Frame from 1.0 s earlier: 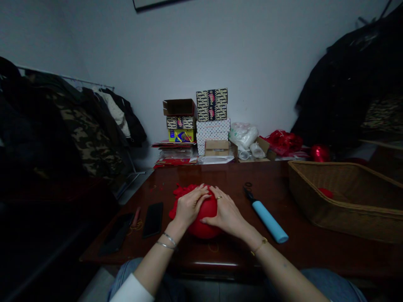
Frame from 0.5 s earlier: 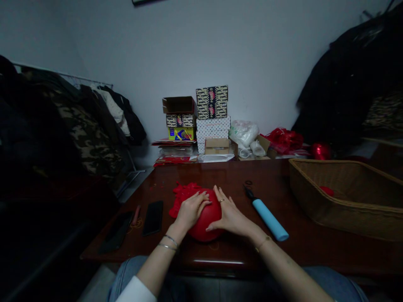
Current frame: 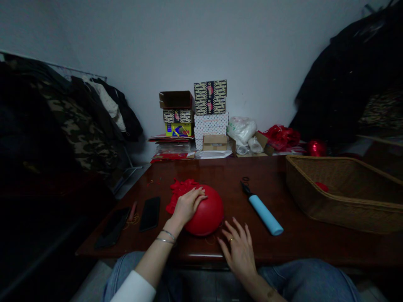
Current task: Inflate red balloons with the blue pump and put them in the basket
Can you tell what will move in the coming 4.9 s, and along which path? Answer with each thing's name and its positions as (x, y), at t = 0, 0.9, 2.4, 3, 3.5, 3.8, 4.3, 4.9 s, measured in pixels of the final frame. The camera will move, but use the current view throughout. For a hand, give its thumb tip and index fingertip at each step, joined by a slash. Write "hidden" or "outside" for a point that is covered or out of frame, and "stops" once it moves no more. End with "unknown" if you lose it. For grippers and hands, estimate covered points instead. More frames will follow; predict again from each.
thin rubber band: (211, 238) (214, 240) (209, 199) hidden hidden hidden hidden hidden
left hand: (205, 198)/(206, 196) (205, 199)/(207, 197) (205, 197)/(208, 195) (211, 201)/(215, 200) (202, 195)/(204, 193) (202, 195)/(203, 193) (200, 199)/(202, 194) (194, 201)/(204, 198)
right hand: (222, 240)/(221, 230) (217, 251)/(213, 246) (214, 199)/(212, 203) (216, 190)/(216, 180) (199, 204)/(203, 186) (198, 202)/(199, 188) (199, 199)/(194, 199) (200, 203)/(195, 207)

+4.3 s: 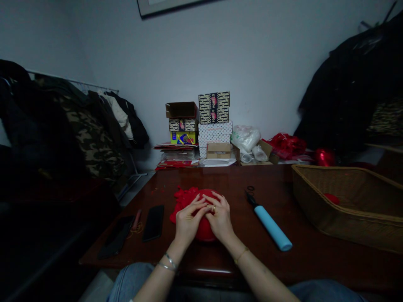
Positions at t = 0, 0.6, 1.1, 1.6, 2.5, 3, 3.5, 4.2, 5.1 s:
inflated red balloon: (205, 216) (205, 219) (206, 220) (206, 222) (205, 222) (205, 222) (206, 221) (205, 226) (202, 225)
left hand: (206, 209)/(207, 204) (200, 211)/(209, 208) (200, 207)/(208, 206) (198, 202)/(200, 202) (200, 215)/(208, 209) (199, 217)/(206, 214) (198, 218)/(207, 211) (198, 216)/(205, 210) (187, 191)/(186, 193)
right hand: (204, 209)/(199, 208) (205, 213)/(200, 217) (204, 212)/(200, 215) (205, 211)/(201, 210) (206, 211)/(202, 209) (205, 213)/(201, 211) (205, 214)/(202, 212) (203, 212)/(201, 211) (203, 210)/(201, 207)

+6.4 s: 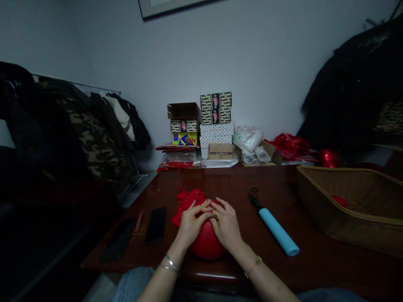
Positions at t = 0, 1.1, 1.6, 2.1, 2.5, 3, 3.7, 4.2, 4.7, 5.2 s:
inflated red balloon: (208, 232) (208, 240) (213, 242) (208, 231) (204, 229) (203, 232) (204, 234) (204, 239) (201, 238) (203, 234)
left hand: (211, 214)/(212, 213) (202, 204)/(202, 207) (208, 208)/(210, 209) (204, 206)/(204, 210) (198, 205)/(200, 207) (202, 223)/(204, 220) (200, 216)/(198, 217) (201, 228)/(199, 230) (191, 215)/(201, 218) (208, 223)/(205, 208)
right hand: (211, 216)/(204, 209) (222, 221)/(224, 227) (215, 199)/(214, 187) (199, 220)/(202, 202) (202, 219)/(198, 218) (200, 222)/(199, 223) (203, 223)/(200, 223) (204, 220)/(203, 221) (203, 218)/(202, 218) (209, 219)/(201, 216)

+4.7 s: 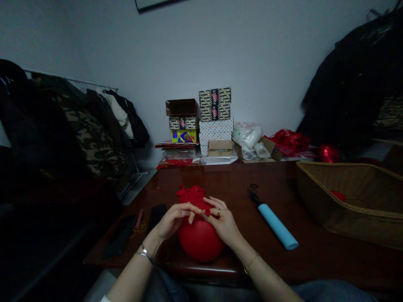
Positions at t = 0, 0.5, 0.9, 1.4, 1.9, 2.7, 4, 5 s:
inflated red balloon: (201, 233) (203, 230) (202, 231) (205, 233) (209, 237) stops
left hand: (191, 211)/(200, 214) (208, 219)/(205, 204) (202, 212)/(206, 209) (205, 214)/(213, 211) (201, 208)/(203, 206) (203, 211)/(204, 208) (198, 220)/(201, 215) (190, 215)/(191, 211)
right hand: (203, 214)/(201, 214) (209, 215)/(201, 212) (214, 212)/(209, 205) (207, 210)/(205, 211) (210, 217)/(209, 220) (205, 213)/(206, 203) (207, 217)/(204, 217) (207, 218)/(205, 220)

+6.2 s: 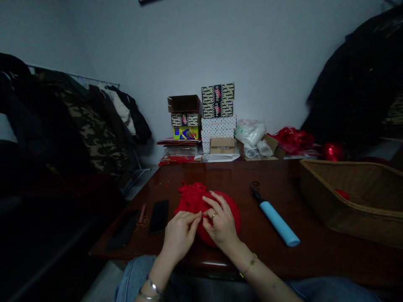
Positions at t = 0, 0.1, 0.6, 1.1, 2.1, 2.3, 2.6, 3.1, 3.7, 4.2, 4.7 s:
inflated red balloon: (218, 219) (218, 219) (215, 220) (215, 220) (217, 216) (219, 214) (222, 210) (221, 210) (215, 214) (205, 226) (199, 253)

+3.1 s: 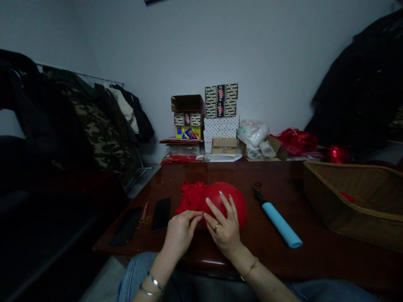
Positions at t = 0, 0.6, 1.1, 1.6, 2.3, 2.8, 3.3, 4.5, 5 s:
inflated red balloon: (225, 209) (219, 213) (209, 224) (203, 251) (201, 266) (203, 264) (209, 230) (211, 223) (210, 230)
left hand: (199, 216)/(204, 215) (198, 214)/(201, 213) (202, 215)/(207, 211) (199, 215)/(207, 212) (204, 225)/(204, 225) (199, 221)/(201, 221) (206, 223)/(210, 214) (206, 216)/(209, 213) (206, 218)/(209, 213)
right hand: (210, 218)/(203, 216) (213, 216)/(206, 214) (211, 213)/(208, 212) (208, 214)/(206, 214) (205, 225)/(203, 224) (210, 222)/(207, 221) (217, 211)/(214, 210) (216, 217)/(212, 216) (216, 215)/(213, 214)

